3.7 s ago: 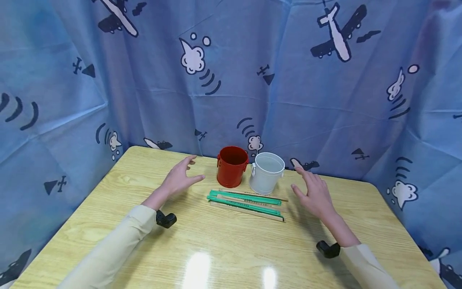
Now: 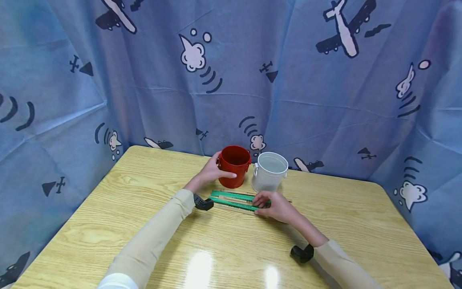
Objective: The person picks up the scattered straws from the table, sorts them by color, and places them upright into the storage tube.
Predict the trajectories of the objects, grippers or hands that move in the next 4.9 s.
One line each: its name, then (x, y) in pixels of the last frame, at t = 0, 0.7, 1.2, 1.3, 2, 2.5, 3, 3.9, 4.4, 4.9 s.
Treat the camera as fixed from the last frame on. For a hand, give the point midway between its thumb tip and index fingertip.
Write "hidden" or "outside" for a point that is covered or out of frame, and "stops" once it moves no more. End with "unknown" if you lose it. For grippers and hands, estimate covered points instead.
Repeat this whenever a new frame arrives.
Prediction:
green wrapped straw: (247, 206) (248, 207) (248, 208) (248, 208) (249, 207) (252, 201) (258, 194) (249, 170) (246, 152) (252, 136)
right hand: (261, 208) (260, 208) (257, 209) (257, 209) (261, 210) (269, 208) (269, 197) (259, 174) (255, 156) (258, 140)

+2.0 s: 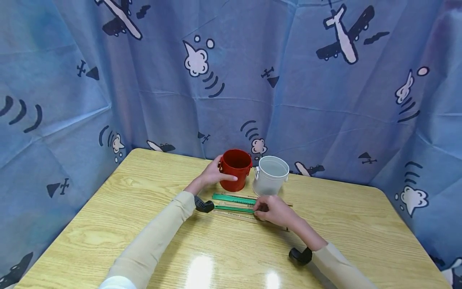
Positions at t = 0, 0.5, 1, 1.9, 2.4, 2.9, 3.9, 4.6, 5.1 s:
green wrapped straw: (250, 210) (253, 204) (259, 197) (250, 173) (247, 155) (253, 139) (254, 138) (244, 148) (243, 153)
right hand: (262, 213) (270, 211) (270, 200) (260, 177) (257, 159) (260, 144) (261, 141) (253, 151) (254, 150)

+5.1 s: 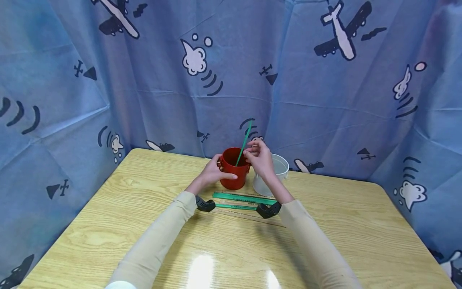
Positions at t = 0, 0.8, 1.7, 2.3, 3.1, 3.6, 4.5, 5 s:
green wrapped straw: (249, 208) (249, 208) (249, 208) (248, 209) (259, 202) (263, 188) (265, 149) (270, 136)
right hand: (253, 148) (252, 166) (247, 204) (247, 208) (261, 200) (263, 183) (273, 144) (278, 134)

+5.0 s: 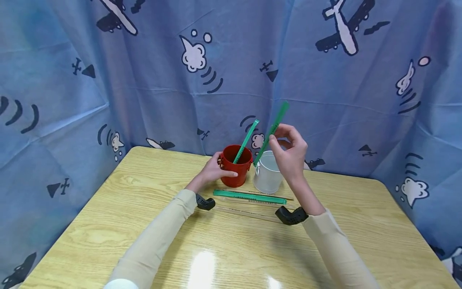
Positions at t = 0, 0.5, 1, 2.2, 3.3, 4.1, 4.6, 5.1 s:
green wrapped straw: (271, 134) (260, 135) (254, 143) (244, 149) stops
green wrapped straw: (250, 197) (250, 197) (250, 197) (250, 197) (249, 198) (250, 199) (252, 197) (258, 186)
right hand: (279, 132) (270, 134) (267, 140) (249, 185) (248, 198) (249, 199) (252, 197) (259, 186)

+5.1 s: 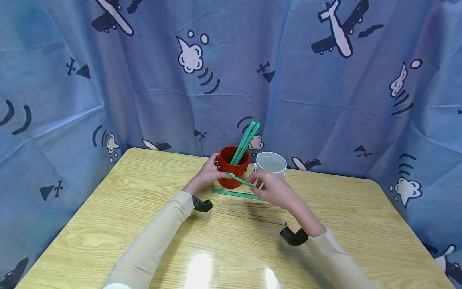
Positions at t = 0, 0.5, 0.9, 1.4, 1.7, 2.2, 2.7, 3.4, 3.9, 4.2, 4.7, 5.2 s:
green wrapped straw: (256, 187) (258, 166) (265, 140) (257, 135) (250, 140) (244, 148) stops
right hand: (256, 187) (262, 163) (273, 138) (266, 132) (260, 140) (254, 146) (249, 159) (247, 188) (248, 195) (248, 198) (251, 201) (258, 188)

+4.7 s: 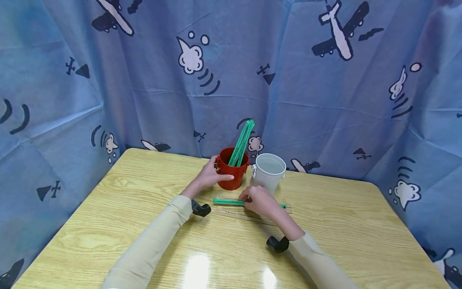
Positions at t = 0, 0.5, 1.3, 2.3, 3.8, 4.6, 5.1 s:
green wrapped straw: (250, 204) (253, 191) (261, 145) (239, 148) stops
left hand: (235, 165) (235, 166) (235, 165) (235, 166) (232, 182) (254, 199) (257, 219)
right hand: (250, 203) (257, 190) (269, 143) (251, 150) (286, 167) (280, 167) (278, 168)

